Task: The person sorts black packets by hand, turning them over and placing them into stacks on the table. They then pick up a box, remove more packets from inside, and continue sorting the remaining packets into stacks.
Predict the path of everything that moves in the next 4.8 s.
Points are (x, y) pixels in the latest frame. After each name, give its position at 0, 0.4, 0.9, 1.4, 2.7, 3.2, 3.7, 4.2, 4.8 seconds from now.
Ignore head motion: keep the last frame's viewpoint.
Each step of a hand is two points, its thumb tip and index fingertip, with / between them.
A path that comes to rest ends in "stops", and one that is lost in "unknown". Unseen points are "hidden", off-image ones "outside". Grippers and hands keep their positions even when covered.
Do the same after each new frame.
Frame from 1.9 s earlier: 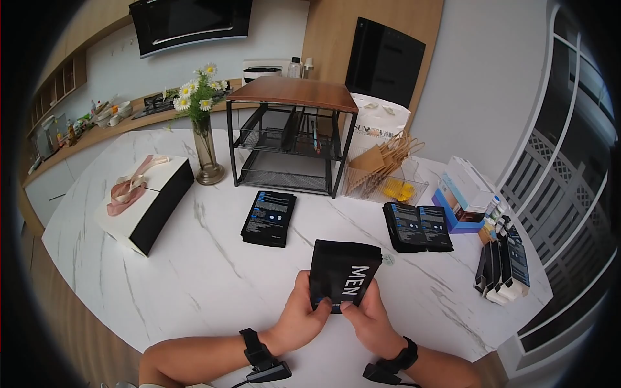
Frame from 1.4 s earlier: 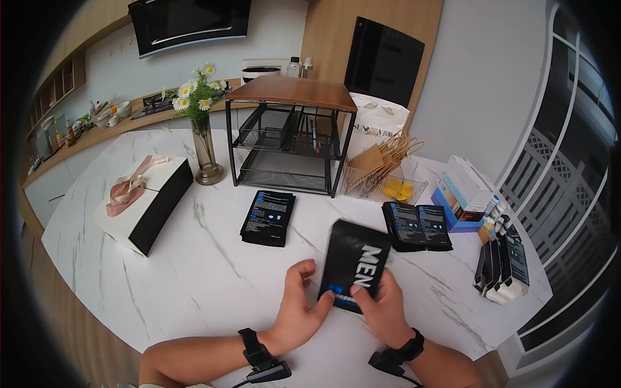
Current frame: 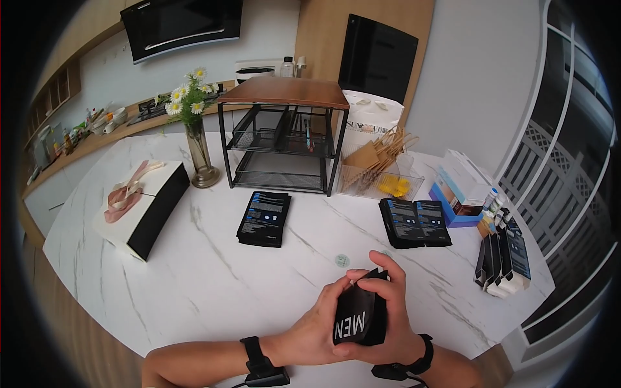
stack of black packets: (360, 312) (356, 313) (346, 304) stops
left hand: (359, 348)/(347, 277) (355, 348)/(348, 276) (364, 351)/(362, 296) (350, 324)/(366, 308) (336, 325)/(358, 314) (338, 329)/(358, 314) (349, 313)/(359, 314) (344, 322)/(358, 313) (350, 310)/(360, 316)
right hand: (329, 349)/(359, 281) (325, 349)/(355, 283) (383, 296)/(365, 251) (349, 306)/(335, 294) (355, 282)/(345, 283) (367, 269)/(346, 286) (350, 307)/(343, 291) (343, 307)/(335, 293) (377, 266)/(343, 285)

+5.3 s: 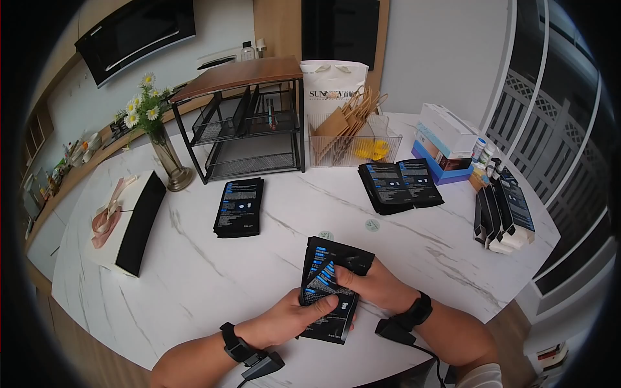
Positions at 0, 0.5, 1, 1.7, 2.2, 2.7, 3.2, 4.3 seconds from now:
right hand: (334, 266)/(323, 263) (336, 312)/(322, 289) (330, 311)/(320, 292) (330, 310)/(319, 289) (330, 308)/(317, 288) (329, 307)/(316, 286) stops

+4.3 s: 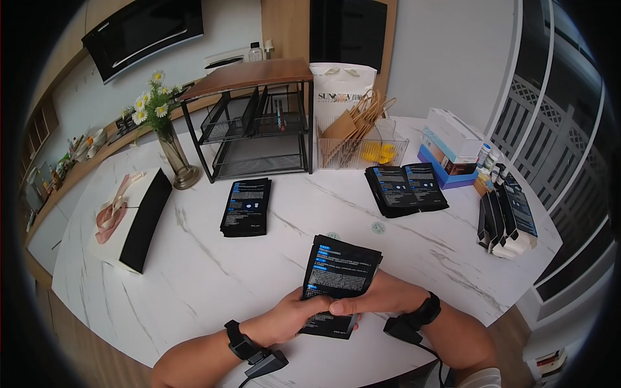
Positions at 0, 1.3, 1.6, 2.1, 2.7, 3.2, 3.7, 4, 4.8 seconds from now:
stack of black packets: (338, 286) (339, 286) (337, 285) (339, 286) (339, 286) (339, 286) (339, 284) (338, 281) (260, 303)
left hand: (335, 303)/(351, 294) (337, 305)/(344, 291) (339, 301)/(347, 296) (341, 301)/(351, 296) (339, 298)/(345, 301) (338, 296)/(345, 301) (337, 294)/(343, 299) (343, 297)/(350, 295) (254, 298)/(286, 302)
right hand: (335, 308)/(322, 283) (331, 292)/(320, 280) (341, 268)/(323, 270) (364, 243)/(330, 257) (334, 285)/(322, 274) (331, 287)/(320, 276) (330, 287)/(323, 273) (331, 284)/(326, 269) (342, 267)/(353, 246)

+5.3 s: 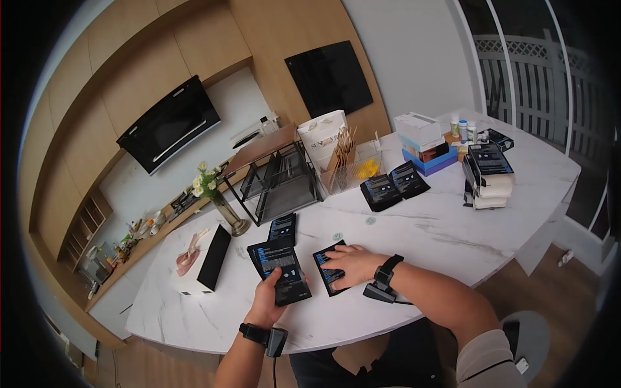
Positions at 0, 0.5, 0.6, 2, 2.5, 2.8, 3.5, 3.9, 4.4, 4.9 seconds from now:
stack of black packets: (281, 273) (305, 253) (303, 253) (284, 256) (289, 257) (292, 258) (284, 252) (291, 254) (290, 249) (268, 246)
small stack of black packets: (334, 268) (336, 264) (335, 262) (323, 248) (324, 244) stops
black packet with blue labels: hidden hidden hidden hidden hidden hidden (348, 241) (347, 242) (343, 239) (329, 238)
left hand: (277, 268)/(293, 267) (304, 253)/(311, 250) (305, 252)/(311, 250) (279, 255)/(297, 253) (286, 254)/(297, 255) (295, 259)/(301, 258) (283, 250)/(295, 248) (291, 253)/(297, 250) (290, 249)/(295, 245) (265, 244)/(279, 242)
right hand: (334, 291)/(324, 267) (335, 287)/(325, 256) (334, 280)/(324, 253) (332, 270)/(330, 248) (331, 268)/(330, 247) (329, 260)/(333, 239) (353, 245)/(367, 243) (356, 245)/(365, 240) (347, 236)/(358, 226) (343, 248)/(353, 247)

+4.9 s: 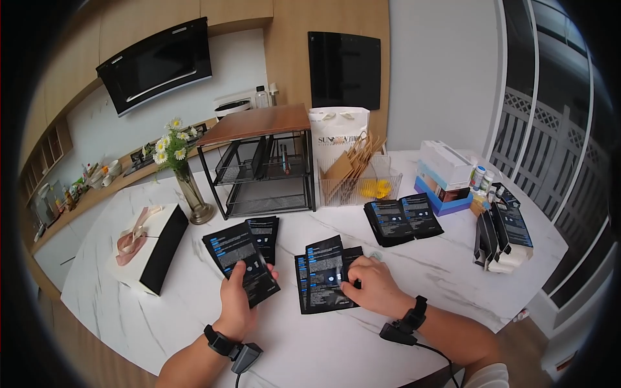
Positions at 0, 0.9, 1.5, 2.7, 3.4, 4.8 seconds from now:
stack of black packets: (243, 264) (268, 268) (291, 289) (265, 276) (268, 275) (291, 285)
black packet with blue labels: (326, 271) (343, 264) (304, 293) hidden hidden hidden
black packet with blue labels: hidden hidden hidden (346, 276) (317, 272) hidden
left hand: (239, 262)/(259, 260) (266, 269)/(287, 266) (301, 293)/(306, 290) (265, 274)/(285, 273) (273, 278)/(289, 275) (282, 281)/(300, 287)
right hand: (343, 287)/(355, 288) (354, 276)/(369, 280) (322, 316)/(338, 312) (361, 282)/(371, 282) (332, 291)/(347, 297) (353, 274)/(371, 274)

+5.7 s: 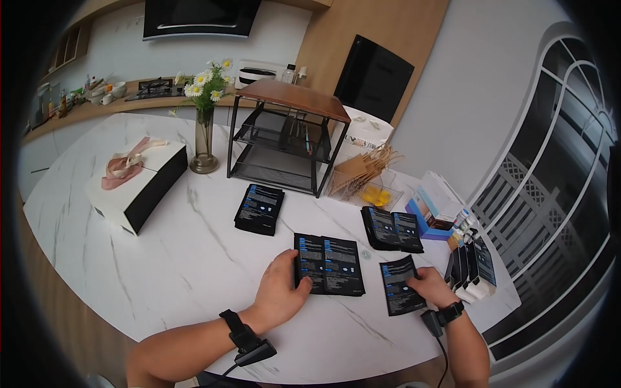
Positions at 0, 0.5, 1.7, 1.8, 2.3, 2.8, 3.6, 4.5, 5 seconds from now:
stack of black packets: (315, 264) (318, 264) (330, 250) (334, 251) (332, 256) (329, 256) (329, 249) (328, 249) (331, 254)
left hand: (306, 279)/(294, 254) (304, 279)/(292, 254) (323, 263)/(322, 238) (320, 268)/(319, 240) (318, 271)/(318, 245) (316, 264)/(312, 235) (321, 268)/(317, 249) (320, 266)/(315, 247) (316, 261)/(309, 231)
right hand: (408, 281)/(412, 284) (328, 257)/(324, 267) (342, 261)/(341, 242) (339, 264)/(338, 242) (333, 271)/(332, 251) (330, 269)/(329, 249) (328, 269)/(329, 249) (328, 271)/(336, 242) (333, 269)/(347, 235)

